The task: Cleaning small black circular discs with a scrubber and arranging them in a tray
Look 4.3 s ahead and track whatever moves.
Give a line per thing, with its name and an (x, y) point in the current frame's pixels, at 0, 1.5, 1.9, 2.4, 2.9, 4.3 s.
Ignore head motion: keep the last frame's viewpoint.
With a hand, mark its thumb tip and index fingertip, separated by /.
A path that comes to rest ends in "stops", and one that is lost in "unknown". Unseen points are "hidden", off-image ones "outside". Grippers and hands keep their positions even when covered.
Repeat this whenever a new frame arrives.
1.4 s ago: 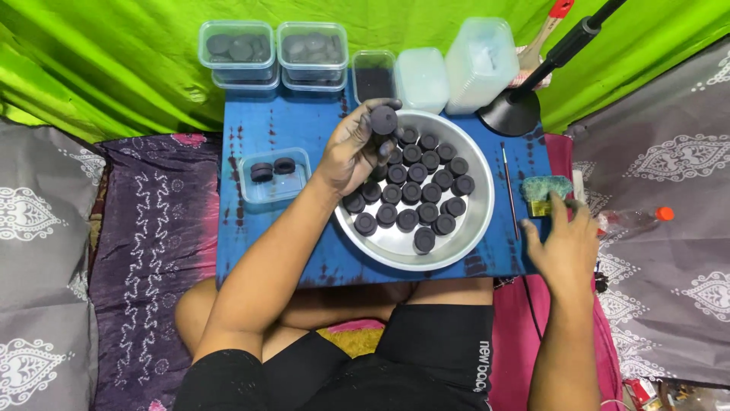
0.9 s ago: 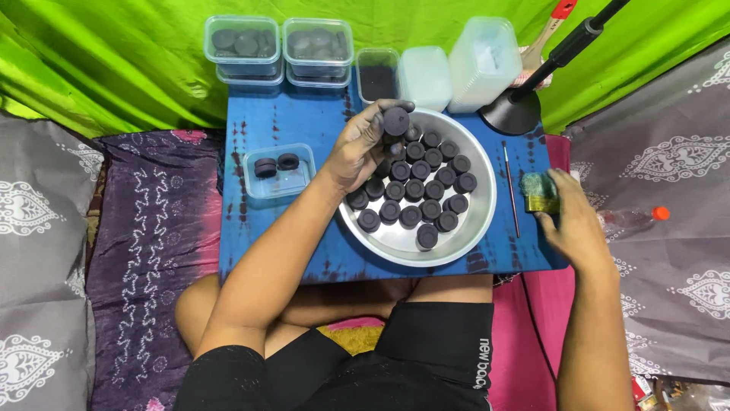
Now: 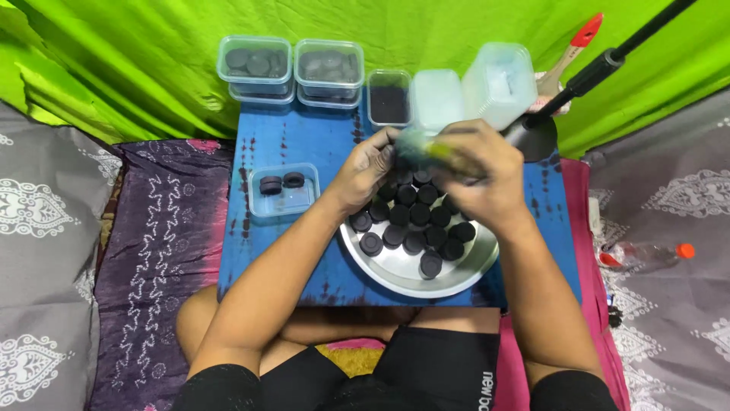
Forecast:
green mesh scrubber with gold block: (433, 153) (459, 147) (453, 151) (447, 144) (471, 125) (442, 291)
small black disc: (399, 148) (405, 146) (406, 148) (409, 153) (418, 152) (398, 297)
left hand: (391, 142)/(411, 137) (390, 139)/(413, 138) (391, 142)/(415, 138) (408, 159)/(416, 139) (410, 154)/(421, 138) (404, 306)/(408, 281)
right hand: (422, 174)/(432, 144) (449, 154)/(462, 146) (446, 163)/(460, 142) (436, 154)/(452, 138) (463, 135)/(475, 128) (437, 302)/(450, 280)

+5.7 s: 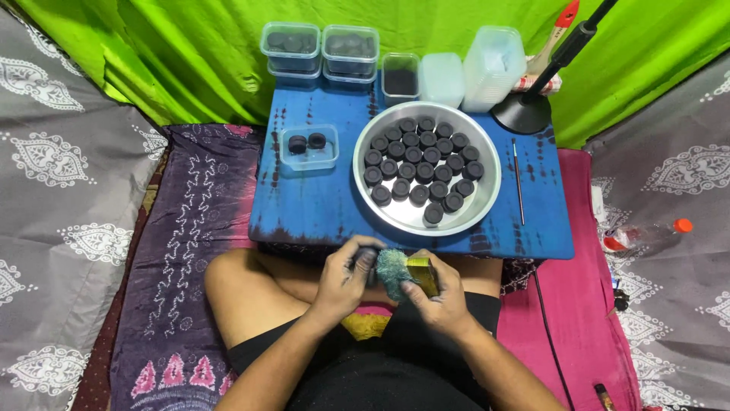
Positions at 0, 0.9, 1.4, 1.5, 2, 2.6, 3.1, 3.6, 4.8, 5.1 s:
green mesh scrubber with gold block: (405, 274) (404, 281) (416, 272) (417, 269) (412, 275) (414, 270) (414, 265) (419, 263) (413, 258) (412, 261)
small black disc: (367, 258) (366, 269) (377, 274) (378, 266) (376, 263) (374, 255) (375, 257) (381, 265) (373, 260) (371, 259)
left hand: (373, 250)/(386, 245) (380, 278)/(381, 260) (389, 281)/(389, 269) (386, 274)/(388, 254) (383, 266)/(390, 254) (382, 264)/(379, 251) (387, 268)/(386, 248) (391, 271)/(394, 256) (380, 267)/(381, 251) (379, 262)/(383, 247)
right hand: (400, 281)/(409, 268) (398, 285)/(408, 267) (414, 277)/(418, 262) (415, 275)/(420, 261) (410, 282)/(413, 267) (410, 277)/(414, 259) (408, 271)/(414, 255) (417, 269)/(423, 254) (403, 265)/(414, 244) (405, 267)/(413, 249)

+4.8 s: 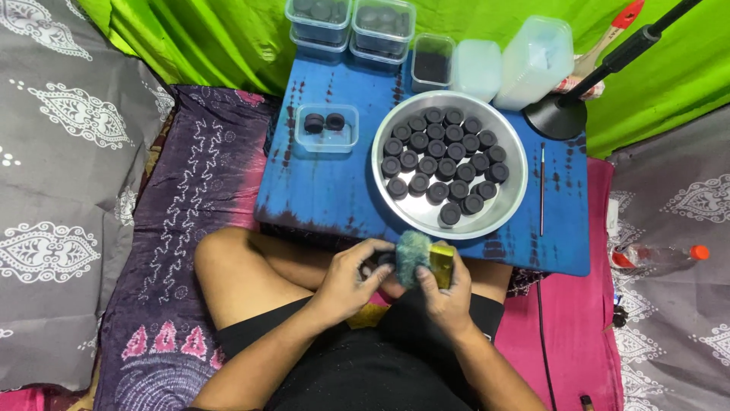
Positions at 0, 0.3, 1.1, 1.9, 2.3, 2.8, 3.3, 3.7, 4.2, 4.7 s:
green mesh scrubber with gold block: (424, 260) (423, 263) (413, 270) (433, 264) (417, 274) (430, 267) (420, 271) (439, 263) (416, 277) (435, 267)
small black disc: (384, 259) (383, 259) (374, 245) (388, 261) (379, 250) (388, 265) (382, 252) (393, 271) (380, 253) (392, 261)
left hand: (390, 267)/(394, 251) (391, 263)/(398, 249) (381, 253)/(378, 233) (400, 272)/(397, 252) (389, 260)/(386, 240) (397, 268)/(402, 257) (390, 262)/(392, 244) (404, 274)/(407, 260) (387, 259)/(387, 243) (398, 270)/(401, 249)
right hand: (414, 267)/(428, 246) (415, 269)/(426, 250) (406, 276)/(415, 260) (427, 269)/(443, 246) (410, 283)/(424, 257) (423, 273)/(436, 251) (413, 278)/(424, 257) (431, 267)/(447, 244) (413, 285)/(418, 269) (432, 276)/(447, 249)

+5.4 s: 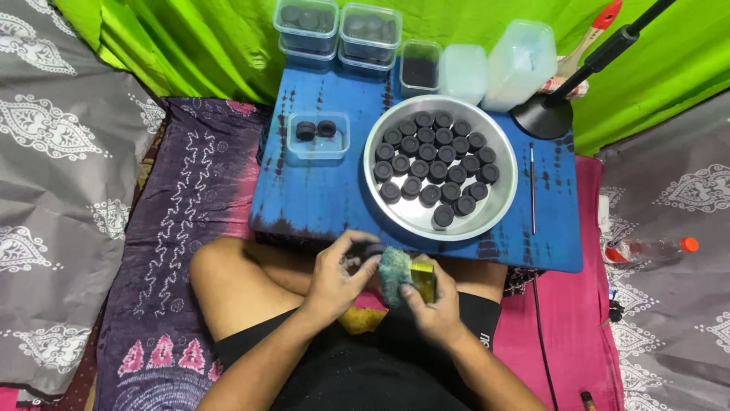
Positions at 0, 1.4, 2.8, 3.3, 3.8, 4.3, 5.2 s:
green mesh scrubber with gold block: (406, 277) (416, 269) (422, 267) (410, 272) (417, 268) (406, 270) (424, 264)
small black disc: (372, 251) (375, 261) (383, 269) (372, 255) (377, 259) (373, 249) (382, 264)
left hand: (381, 258)/(381, 241) (390, 274)/(390, 248) (395, 279)/(391, 255) (383, 268)/(385, 244) (386, 269)/(386, 243) (385, 263)/(382, 238) (396, 275)/(394, 250)
right hand: (399, 285)/(408, 266) (408, 277)/(419, 257) (413, 275)/(426, 251) (410, 283)/(416, 258) (410, 276)/(418, 259) (400, 279)/(408, 263) (417, 270)/(428, 252)

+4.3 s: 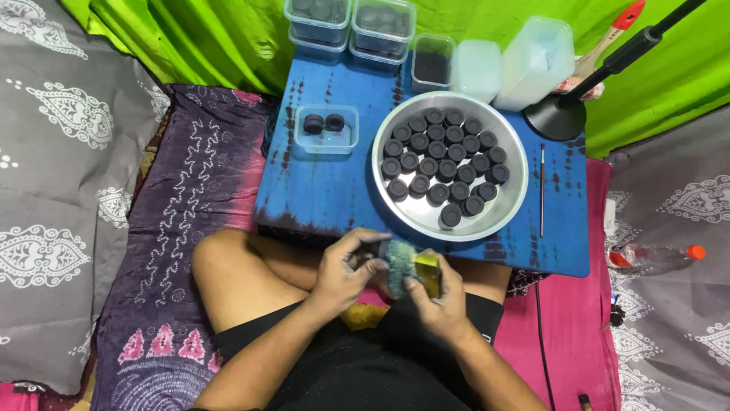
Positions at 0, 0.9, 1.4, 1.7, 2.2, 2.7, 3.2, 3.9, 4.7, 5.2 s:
green mesh scrubber with gold block: (412, 269) (430, 264) (414, 271) (413, 268) (436, 259) (414, 269) (469, 237) (559, 198) stops
small black disc: (380, 248) (389, 263) (385, 248) (385, 248) (394, 264) (379, 248) (358, 224) (335, 203) (324, 168) (339, 116)
left hand: (392, 262)/(389, 237) (403, 274)/(401, 249) (399, 261)/(397, 235) (399, 259)/(395, 235) (405, 273)/(401, 247) (392, 262)/(390, 235) (366, 235)/(363, 209) (333, 208)/(334, 190) (310, 180)/(308, 164) (312, 182)/(301, 145)
right hand: (405, 277)/(414, 262) (422, 269)/(434, 252) (409, 279)/(418, 265) (405, 275)/(416, 262) (429, 264)/(442, 249) (406, 276)/(415, 259) (462, 249)/(479, 231) (564, 231)/(567, 213) (333, 174)/(330, 162) (345, 133)/(342, 120)

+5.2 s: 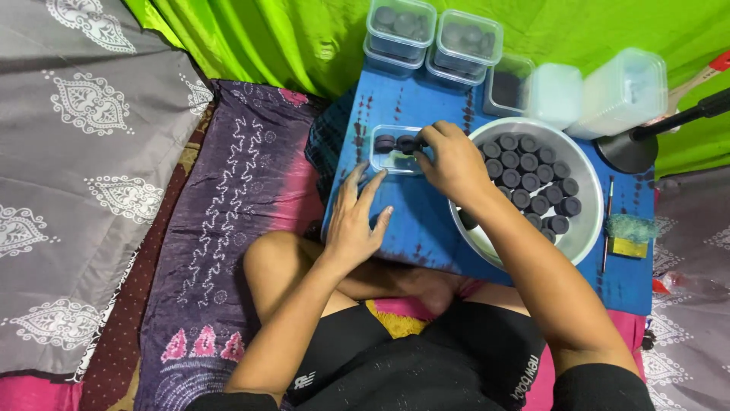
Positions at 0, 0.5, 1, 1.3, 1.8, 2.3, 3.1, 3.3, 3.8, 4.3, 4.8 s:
small black disc: (420, 140) (410, 142) (409, 141) (410, 141) (408, 151) (408, 151) (401, 145) stops
left hand: (389, 208)/(385, 171) (389, 210)/(390, 180) (389, 208)/(391, 184) (388, 209)/(390, 185) (368, 198)/(377, 185) (315, 106)/(324, 95) (339, 100)/(348, 97) (342, 102)/(348, 98) (344, 104)/(348, 99) (328, 76)/(336, 89) (492, 241)/(499, 237)
right hand: (421, 156)/(421, 144) (414, 150)/(412, 136) (413, 151)/(413, 136) (413, 151)/(415, 136) (479, 119)/(480, 109) (461, 122)/(460, 109) (405, 152)/(406, 136) (406, 149)/(408, 133) (408, 150)/(404, 131) (518, 162)/(531, 160) (581, 263)/(581, 259)

